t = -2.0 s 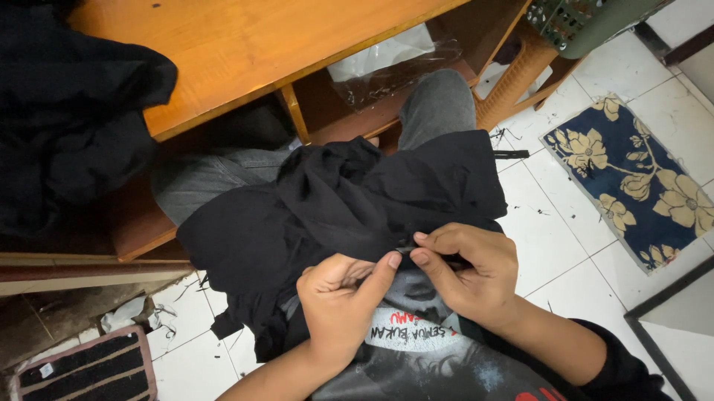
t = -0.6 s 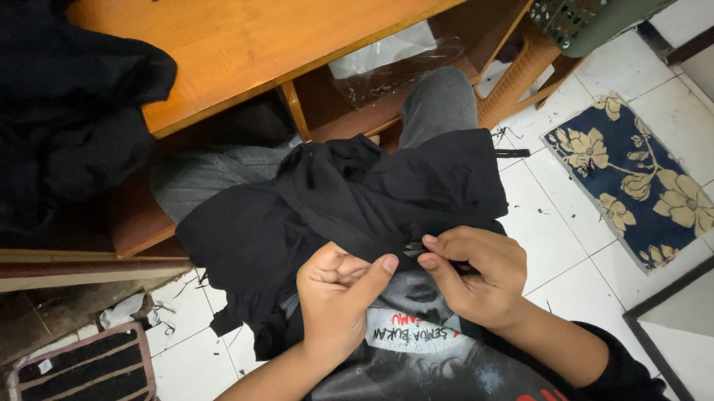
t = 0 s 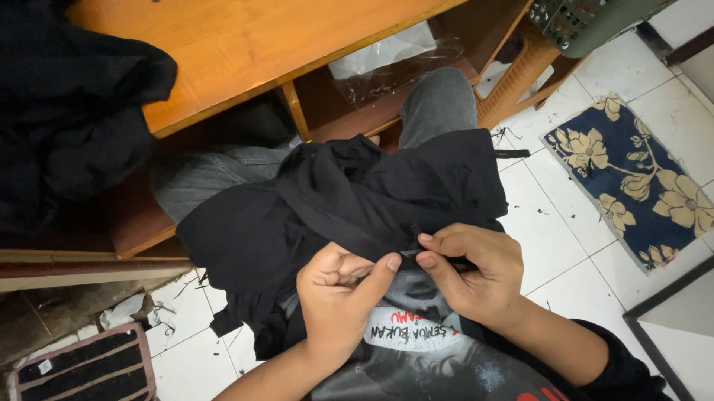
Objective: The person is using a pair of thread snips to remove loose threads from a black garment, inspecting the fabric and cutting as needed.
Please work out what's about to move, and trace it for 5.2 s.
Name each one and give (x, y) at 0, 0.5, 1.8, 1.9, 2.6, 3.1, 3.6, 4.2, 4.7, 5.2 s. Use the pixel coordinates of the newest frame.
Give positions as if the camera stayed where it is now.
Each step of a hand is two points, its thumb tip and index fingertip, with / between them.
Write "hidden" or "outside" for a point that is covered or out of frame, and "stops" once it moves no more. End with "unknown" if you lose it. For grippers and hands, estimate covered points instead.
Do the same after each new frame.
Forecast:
left hand: (394, 259)/(363, 285) (390, 254)/(351, 285) (393, 256)/(356, 286) (388, 253)/(362, 280) (393, 257)/(358, 287) (392, 254)/(353, 286) (395, 257)/(363, 286) (398, 258)/(368, 286) (402, 255)/(381, 262) (397, 255)/(370, 277)

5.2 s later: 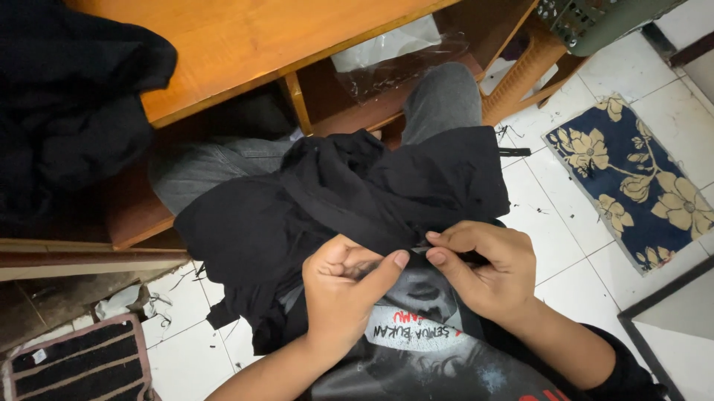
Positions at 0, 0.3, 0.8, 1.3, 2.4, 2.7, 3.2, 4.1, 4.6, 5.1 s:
left hand: (402, 254)/(374, 276) (405, 255)/(383, 272) (403, 254)/(385, 270) (405, 255)/(382, 275) (394, 228)/(374, 273) (414, 253)/(353, 286) (412, 256)/(359, 287) (413, 253)/(361, 291) (414, 259)/(367, 293) (409, 248)/(386, 276)

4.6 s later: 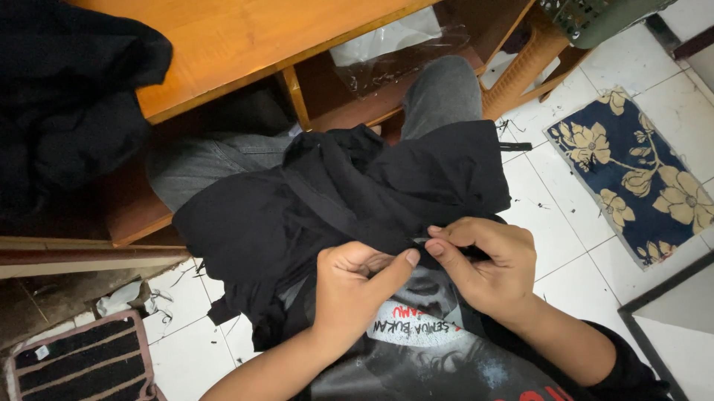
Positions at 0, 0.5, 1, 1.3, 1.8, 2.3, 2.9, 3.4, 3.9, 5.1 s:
black thread snips: (425, 239) (429, 238) (424, 241) (423, 239) (425, 236) (423, 236) (422, 235) (421, 235) (420, 237) (481, 231)
left hand: (414, 256)/(367, 290) (410, 245)/(386, 273) (410, 250)/(376, 281) (410, 249)/(373, 282) (407, 244)/(355, 271) (408, 245)/(361, 271) (411, 248)/(383, 270) (411, 248)/(385, 271) (411, 248)/(390, 270) (421, 244)/(440, 220)
right hand: (430, 244)/(445, 251) (433, 241)/(447, 251) (427, 244)/(442, 249) (426, 243)/(442, 251) (424, 241)/(443, 245) (428, 238)/(441, 245) (426, 239)/(442, 246) (423, 239)/(437, 247) (423, 239)/(439, 249) (431, 233)/(435, 234)

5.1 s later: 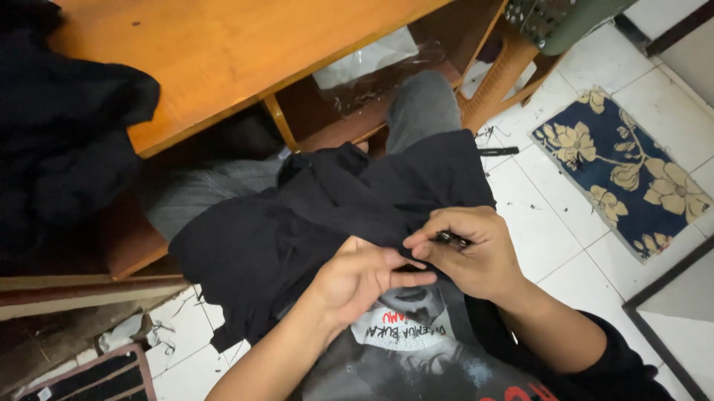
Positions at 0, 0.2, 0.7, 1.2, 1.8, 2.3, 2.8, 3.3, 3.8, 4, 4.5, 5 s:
black garment: (329, 217) (313, 228) hidden hidden (249, 341) (294, 310) (271, 314) (250, 325) (248, 328) (258, 321) (276, 310) (304, 293)
black thread snips: (451, 239) (460, 251) (448, 210) (420, 273) (357, 349) (544, 142) (411, 249) (361, 295) (350, 294) (348, 298) (346, 302) (364, 315)
left hand: (400, 256)/(417, 231) (327, 193)/(378, 206) unknown
right hand: (405, 245)/(409, 246) (412, 256)/(416, 249) (442, 223)/(418, 203) (429, 266)/(396, 237) (318, 315)/(304, 313) (452, 167)/(438, 169) (423, 249)/(386, 238) (372, 299)/(353, 269) (360, 298)/(343, 269) (359, 301)/(342, 274) (355, 309)/(343, 284) (361, 333)/(364, 321)

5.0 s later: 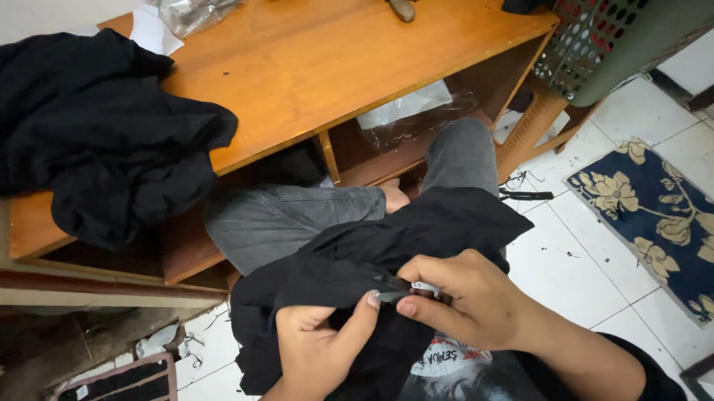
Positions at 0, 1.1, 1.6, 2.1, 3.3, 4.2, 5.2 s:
left hand: (375, 293)/(374, 317) (370, 291)/(327, 345) (372, 291)/(323, 347) (376, 291)/(356, 339) (381, 292)/(348, 344) (382, 294)/(327, 339) (382, 294)/(339, 339)
right hand: (401, 304)/(403, 299) (403, 294)/(406, 302) (402, 292)/(411, 303) stops

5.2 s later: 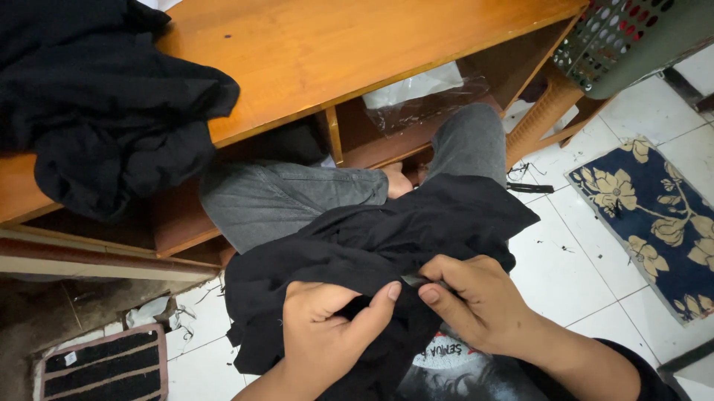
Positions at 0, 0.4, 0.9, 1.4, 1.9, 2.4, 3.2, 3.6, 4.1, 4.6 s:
left hand: (396, 285)/(349, 331) (396, 284)/(337, 332) (395, 283)/(345, 333) (394, 283)/(348, 334) (394, 283)/(379, 311) (399, 286)/(391, 303) (396, 283)/(342, 336) (398, 285)/(350, 338) (397, 281)/(347, 336) (396, 283)/(344, 336)

